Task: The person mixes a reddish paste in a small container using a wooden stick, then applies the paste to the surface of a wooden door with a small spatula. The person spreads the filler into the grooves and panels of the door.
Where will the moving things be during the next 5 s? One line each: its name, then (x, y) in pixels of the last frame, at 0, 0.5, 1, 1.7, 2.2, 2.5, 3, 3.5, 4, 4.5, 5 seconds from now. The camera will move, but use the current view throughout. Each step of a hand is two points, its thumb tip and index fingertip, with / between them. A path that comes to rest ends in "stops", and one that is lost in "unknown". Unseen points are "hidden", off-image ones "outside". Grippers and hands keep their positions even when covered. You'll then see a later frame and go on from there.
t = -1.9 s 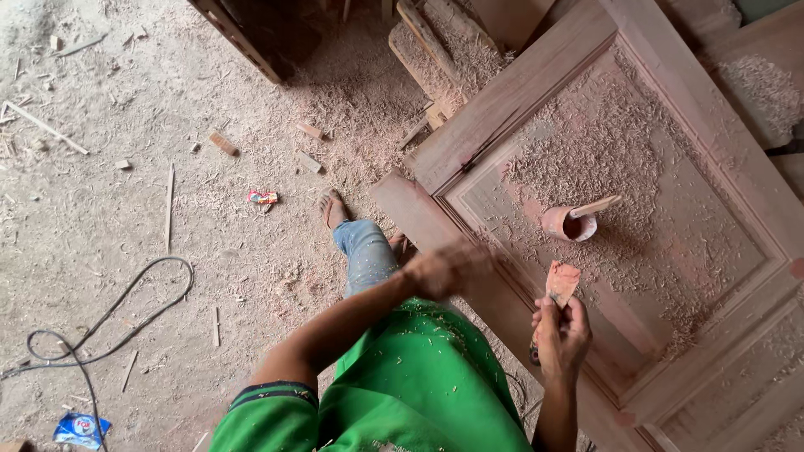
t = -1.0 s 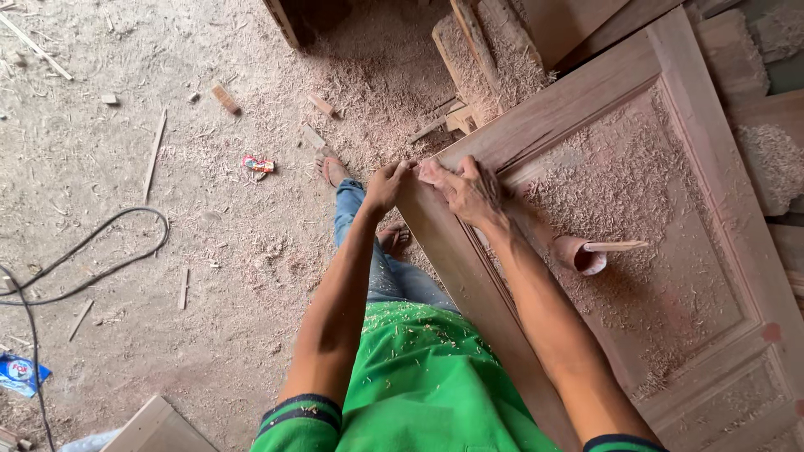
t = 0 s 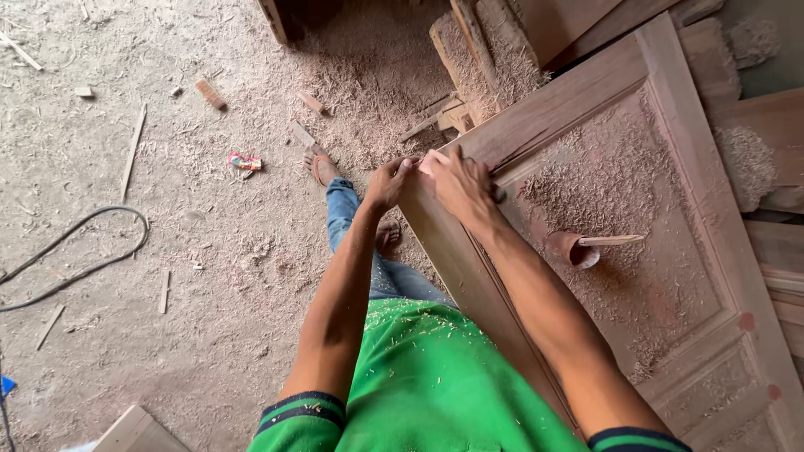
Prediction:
small putty spatula: (438, 167) (431, 170) (433, 167) (433, 182) (434, 186) (450, 198) (457, 202) (462, 199) (460, 164) (431, 156) (417, 163)
left hand: (428, 136)/(437, 133) (423, 140)/(430, 139) (424, 140)/(432, 139) (424, 145)/(434, 138) (426, 141)/(427, 142) (426, 139)/(423, 138) (417, 160)/(417, 154) (411, 189)/(415, 176) (421, 177)/(429, 166) (419, 163)/(425, 150) (408, 154)/(397, 135)
right hand: (414, 162)/(417, 146) (412, 160)/(413, 149) (415, 150)/(409, 141) (405, 176)/(401, 168) (416, 176)/(410, 159) (441, 184)/(438, 183) (450, 200)/(443, 184) (464, 199)/(462, 197) (466, 162)/(461, 162) (434, 148)/(423, 150) (418, 159)/(427, 164)

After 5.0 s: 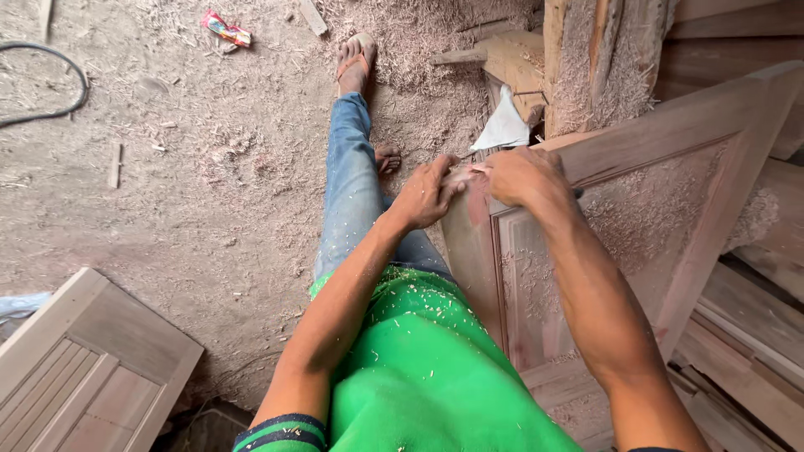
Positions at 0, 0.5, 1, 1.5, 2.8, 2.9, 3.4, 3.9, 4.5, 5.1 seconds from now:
small putty spatula: (480, 172) (497, 162) (500, 160) (524, 139) (651, 201) (661, 189) (548, 230) (565, 337) (556, 341) (572, 337)
left hand: (480, 173)/(473, 137) (485, 168)/(470, 119) (489, 163)/(472, 97) (497, 165)/(486, 116) (521, 191)/(510, 171) (520, 193)/(515, 171) (497, 189)/(504, 164) (594, 269)/(602, 272) (565, 341)/(562, 347) (584, 353)/(581, 354)
right hand: (485, 173)/(490, 174) (504, 156)/(505, 158) (475, 158)/(483, 152) (498, 134)/(500, 139) (657, 189)/(674, 169) (684, 174)/(683, 160) (552, 207)/(540, 196) (590, 342)/(566, 317) (552, 362)/(545, 338) (564, 360)/(550, 346)

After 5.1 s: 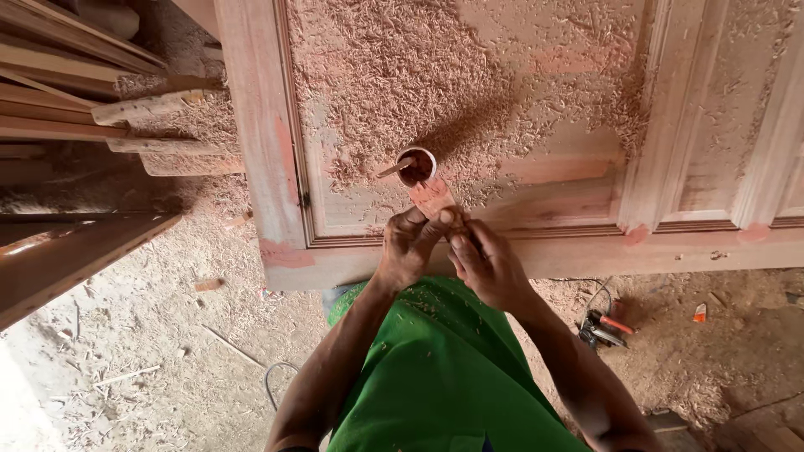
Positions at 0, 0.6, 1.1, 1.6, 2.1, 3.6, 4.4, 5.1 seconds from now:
small putty spatula: (443, 211) (482, 186) (458, 177) (440, 172) (447, 171) outside outside outside
left hand: (448, 218)/(461, 214) (434, 204)/(409, 184) (437, 169)/(396, 98) (447, 161)/(437, 116) (452, 151)/(441, 120) (150, 45)/(97, 40) (152, 50)/(72, 38) (166, 48)/(96, 37)
right hand: (456, 241)/(448, 240) (494, 206)/(495, 196) (469, 190)/(468, 173) (426, 156)/(436, 156) (418, 165)/(419, 147) outside outside outside

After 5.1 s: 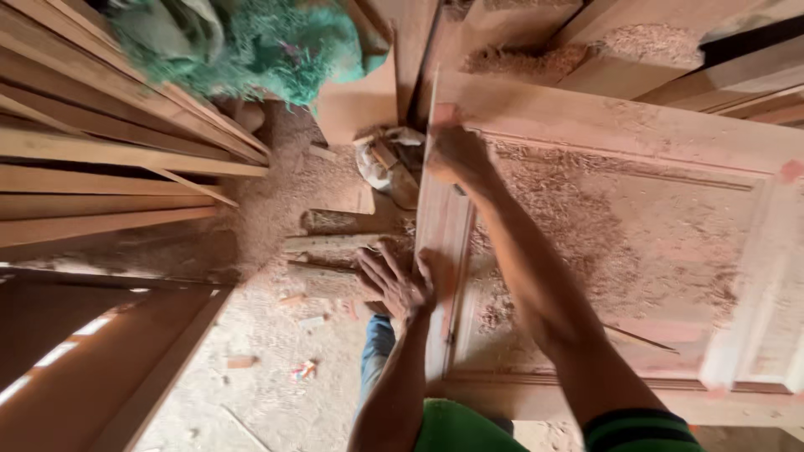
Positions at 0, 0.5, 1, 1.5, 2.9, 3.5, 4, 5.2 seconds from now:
small putty spatula: (446, 141) (473, 146) (470, 121) (460, 121) (471, 115) (470, 121) (477, 237) (463, 395)
left hand: (420, 231)/(362, 212) (427, 230)/(364, 210) (427, 228)/(369, 208) (426, 228)/(363, 208) (418, 228)/(358, 209) (411, 233)/(352, 214) (417, 243)/(366, 228) (382, 398)/(408, 388)
right hand: (434, 144)/(434, 129) (456, 145)/(452, 113) (459, 109)/(458, 111) (451, 131)/(458, 136) (462, 119)/(460, 123) (460, 119)/(457, 120) (468, 222)/(462, 212) (456, 396)/(438, 384)

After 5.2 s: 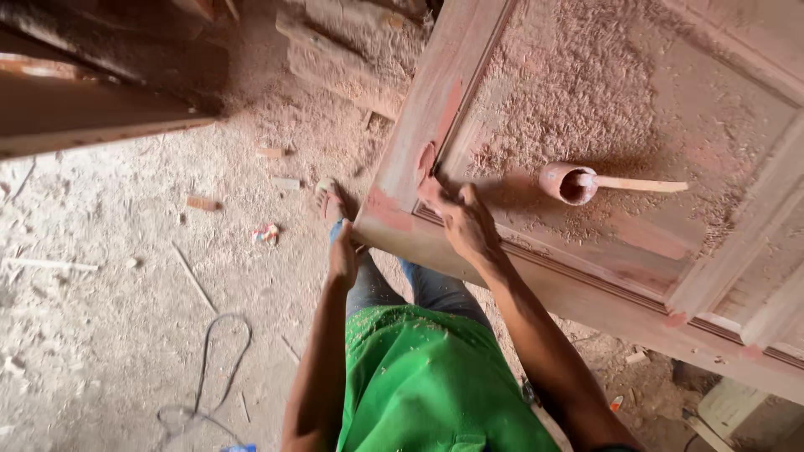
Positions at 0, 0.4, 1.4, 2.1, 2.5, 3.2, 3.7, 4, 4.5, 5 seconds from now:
small putty spatula: (437, 196) (434, 131) (397, 175) (383, 197) (414, 141) (429, 244) (472, 256) (503, 251) (531, 257) (530, 263)
left hand: (346, 196)/(376, 204) (347, 201)/(376, 204) (356, 202)/(374, 212) (357, 204)/(371, 212) (359, 206)/(369, 211) (362, 209)/(358, 210) (442, 234)/(461, 213) (459, 212)/(466, 192) (472, 171)/(506, 156) (452, 171)/(499, 177)
right hand: (428, 198)/(414, 176) (430, 123)/(437, 101) (373, 151)/(358, 122) (366, 191)/(367, 187) (397, 166)/(398, 153) (432, 204)/(413, 216) (473, 223)/(453, 239) (502, 212)/(493, 228) (528, 224)/(515, 242) (524, 230)/(512, 251)

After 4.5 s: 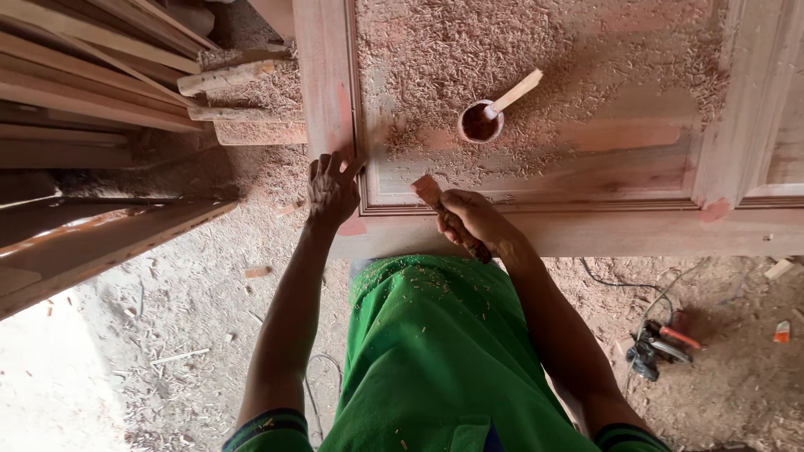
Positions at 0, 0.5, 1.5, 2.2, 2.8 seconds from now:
small putty spatula: (443, 211) (447, 217) (444, 201) (440, 197) (431, 200)
left hand: (356, 157)/(378, 130) (349, 164)/(390, 149) (348, 175)/(379, 146) (358, 185)/(381, 137) (369, 194)/(369, 159)

